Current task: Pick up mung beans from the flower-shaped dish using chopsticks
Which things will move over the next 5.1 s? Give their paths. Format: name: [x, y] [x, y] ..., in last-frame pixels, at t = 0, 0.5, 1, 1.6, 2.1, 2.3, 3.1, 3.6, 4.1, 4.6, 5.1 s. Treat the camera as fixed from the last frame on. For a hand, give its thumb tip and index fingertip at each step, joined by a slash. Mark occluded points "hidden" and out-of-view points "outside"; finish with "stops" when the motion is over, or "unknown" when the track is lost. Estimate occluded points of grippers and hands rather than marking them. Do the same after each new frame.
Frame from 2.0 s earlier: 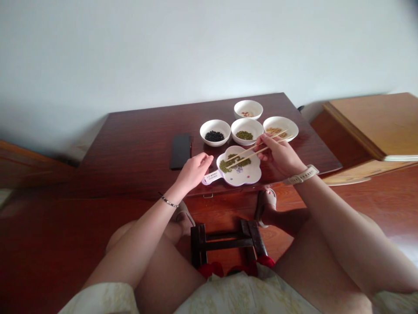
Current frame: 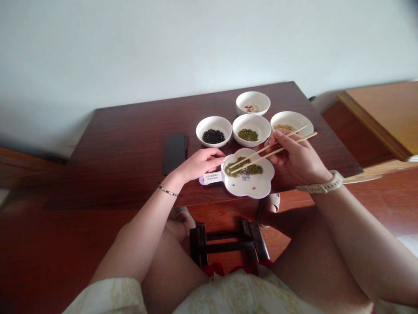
pair of wooden chopsticks: [271, 150] [267, 151] [271, 150] [268, 151] [270, 149] [273, 149] [305, 125] [272, 148] stops
right hand: [269, 129]/[271, 147] [264, 130]/[267, 148] [267, 129]/[269, 149] [265, 130]/[266, 147] [266, 128]/[269, 146] [269, 127]/[274, 144] [310, 104]/[308, 121] [268, 126]/[270, 144] stops

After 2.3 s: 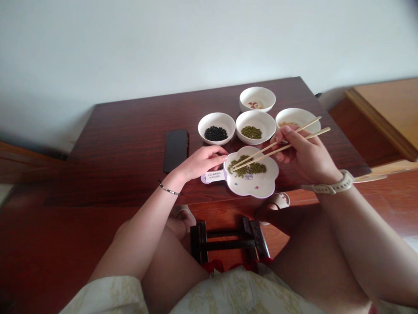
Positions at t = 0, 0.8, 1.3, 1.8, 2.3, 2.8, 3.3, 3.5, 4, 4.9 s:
pair of wooden chopsticks: [279, 147] [313, 122] [277, 146] [277, 146] [276, 146] [277, 146] [275, 146] [276, 146] [279, 145] [275, 146]
right hand: [275, 124]/[280, 142] [320, 99]/[317, 117] [274, 123]/[276, 142] [275, 124]/[276, 144] [273, 125]/[272, 144] [275, 124]/[275, 144] [273, 125]/[273, 145] [274, 124]/[274, 144] [279, 121]/[281, 139] [273, 124]/[273, 143]

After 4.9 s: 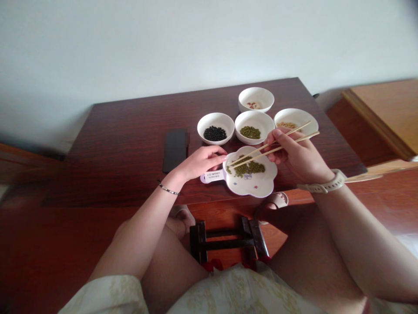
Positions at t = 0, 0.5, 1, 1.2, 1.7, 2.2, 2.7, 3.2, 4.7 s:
pair of wooden chopsticks: [272, 147] [271, 149] [282, 141] [302, 128] [282, 143] [275, 147] stops
right hand: [270, 125]/[270, 144] [267, 127]/[270, 145] [285, 117]/[286, 135] [309, 105]/[310, 123] [280, 121]/[281, 138] [269, 127]/[272, 145] [272, 126]/[280, 139] [273, 124]/[280, 140] [271, 126]/[275, 144]

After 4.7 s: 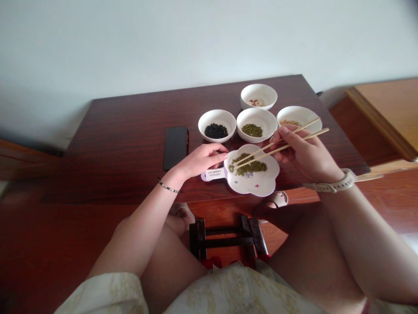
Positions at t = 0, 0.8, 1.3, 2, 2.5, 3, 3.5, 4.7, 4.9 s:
pair of wooden chopsticks: [279, 145] [281, 143] [285, 140] [282, 142] [286, 141] stops
right hand: [274, 123]/[278, 142] [277, 123]/[280, 140] [282, 120]/[286, 136] [275, 124]/[281, 139] stops

